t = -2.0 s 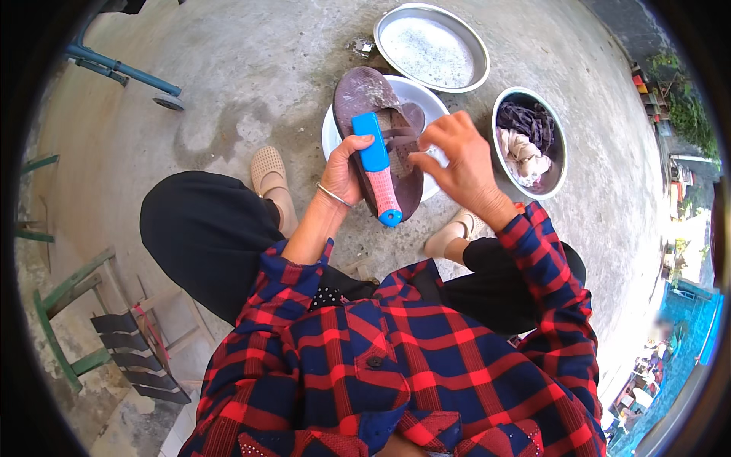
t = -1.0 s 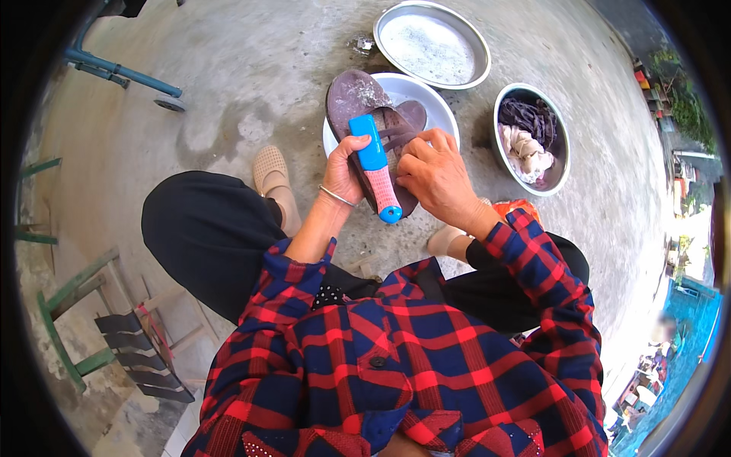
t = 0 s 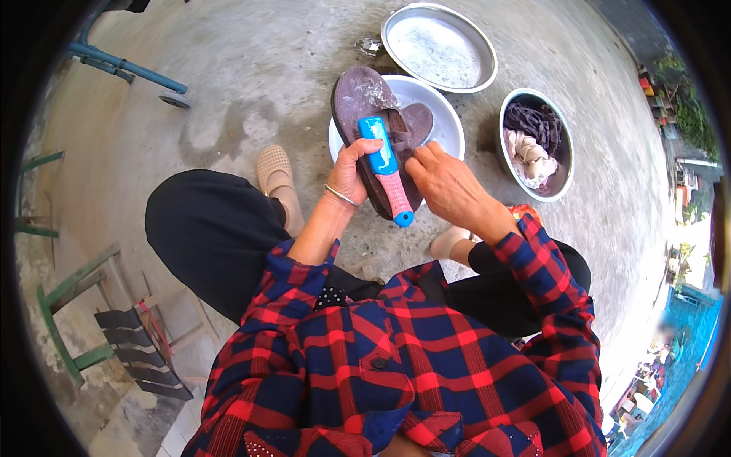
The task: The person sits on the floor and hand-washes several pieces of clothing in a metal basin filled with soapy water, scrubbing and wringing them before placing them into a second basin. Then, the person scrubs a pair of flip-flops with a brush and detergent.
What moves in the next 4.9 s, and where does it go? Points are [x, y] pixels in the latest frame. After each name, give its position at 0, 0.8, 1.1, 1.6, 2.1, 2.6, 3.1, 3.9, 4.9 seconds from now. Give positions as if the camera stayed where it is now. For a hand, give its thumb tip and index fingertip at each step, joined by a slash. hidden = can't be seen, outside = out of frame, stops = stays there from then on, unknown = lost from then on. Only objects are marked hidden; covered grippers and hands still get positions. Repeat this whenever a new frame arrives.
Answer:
purple-brown sandal: [386, 126] [398, 156] [407, 170] [395, 169] [407, 174] [403, 177] [407, 185] [403, 163] [407, 168]
blue and pink scrub brush: [386, 170] [458, 116] [443, 129] [420, 156] [451, 119] [412, 146] [427, 130] [427, 127] [450, 111]
left hand: [378, 138]/[385, 133] [394, 162]/[409, 141] [399, 170]/[410, 141] [391, 170]/[405, 145] [397, 175]/[412, 149] [400, 180]/[417, 155] [402, 183]/[416, 158] [400, 174]/[412, 146] [402, 178]/[419, 151]
right hand: [421, 183]/[420, 173] [462, 135]/[452, 98] [443, 142]/[435, 114] [429, 162]/[421, 134] [441, 137]/[438, 109] [423, 154]/[416, 126] [425, 156]/[417, 124] [437, 143]/[425, 111] [440, 132]/[441, 104]

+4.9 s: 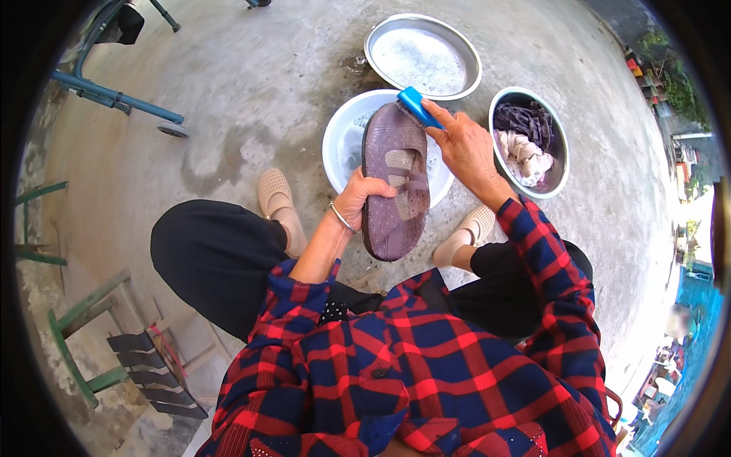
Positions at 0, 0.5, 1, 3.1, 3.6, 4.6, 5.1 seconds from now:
purple-brown sandal: [396, 181] [391, 184] [377, 172] [388, 178] [394, 186] [393, 186] [378, 181]
blue and pink scrub brush: [432, 120] [426, 125] [426, 118] [414, 128] [403, 134] [408, 129] [389, 174]
left hand: [391, 190]/[406, 162] [386, 183]/[401, 164] [363, 168]/[397, 170] [389, 185]/[399, 160] [392, 191]/[399, 168] [391, 193]/[397, 166] [382, 188]/[390, 165]
right hand: [425, 141]/[422, 114] [426, 134]/[419, 108] [426, 135]/[420, 105] [413, 150]/[411, 120] [408, 157]/[403, 125] [407, 154]/[402, 124] [400, 178]/[397, 145]

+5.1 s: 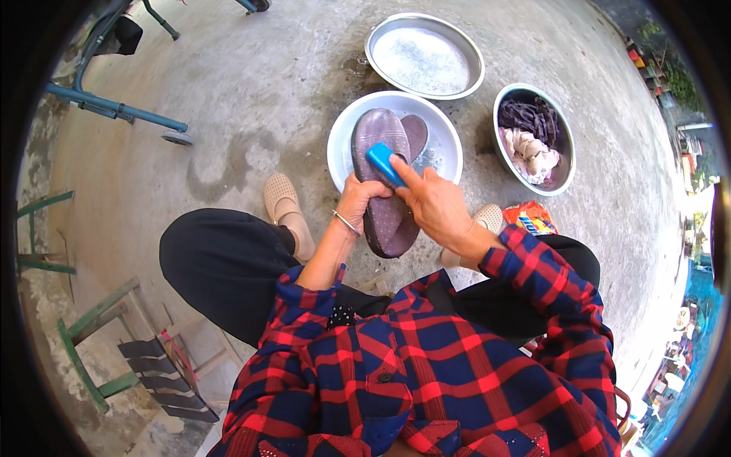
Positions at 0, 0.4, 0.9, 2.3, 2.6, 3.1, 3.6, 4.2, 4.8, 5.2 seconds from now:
purple-brown sandal: [385, 184] [393, 179] [401, 192] [398, 188] [394, 191] [394, 195] [398, 191] [369, 172] [367, 163] [357, 163]
blue and pink scrub brush: [396, 176] [407, 154] [411, 142] [410, 186] [412, 182] [427, 158] [404, 200] [416, 149] [402, 189] [411, 175]
left hand: [390, 191]/[397, 168] [389, 190]/[398, 168] [399, 184]/[408, 165] [371, 143]/[404, 147] [365, 147]/[403, 149] [377, 149]/[407, 152] [371, 146]/[399, 146] [351, 155]/[388, 153] [354, 146]/[380, 140] [337, 140]/[370, 135]
right hand: [407, 180]/[404, 147] [411, 174]/[407, 140] [415, 156]/[408, 127] [426, 196]/[401, 164] [429, 185]/[403, 158] [435, 182]/[409, 154] [424, 200]/[399, 173] [419, 171]/[403, 141] [413, 201]/[393, 173] [416, 196]/[398, 161]

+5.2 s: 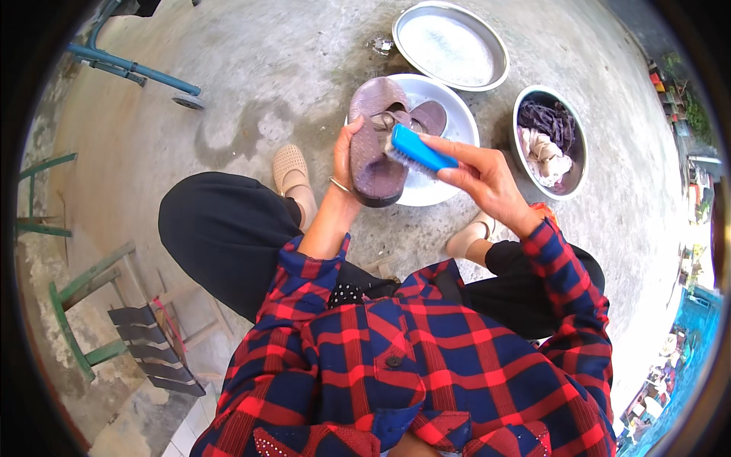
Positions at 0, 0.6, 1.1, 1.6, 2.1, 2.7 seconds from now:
purple-brown sandal: [378, 141] [374, 131] [379, 131] [375, 131] [369, 124] [391, 125]
blue and pink scrub brush: [435, 159] [417, 170] [415, 165] [416, 168] [465, 139] [434, 165]
left hand: [360, 115]/[394, 114] [350, 112]/[386, 110] [348, 116]/[388, 112] [341, 114]/[382, 109] [328, 110]/[369, 100] [358, 111]/[397, 108]
right hand: [438, 181]/[424, 143] [417, 179]/[413, 153] [415, 173]/[413, 149] [415, 177]/[415, 155] [478, 150]/[460, 136] [438, 176]/[429, 150]

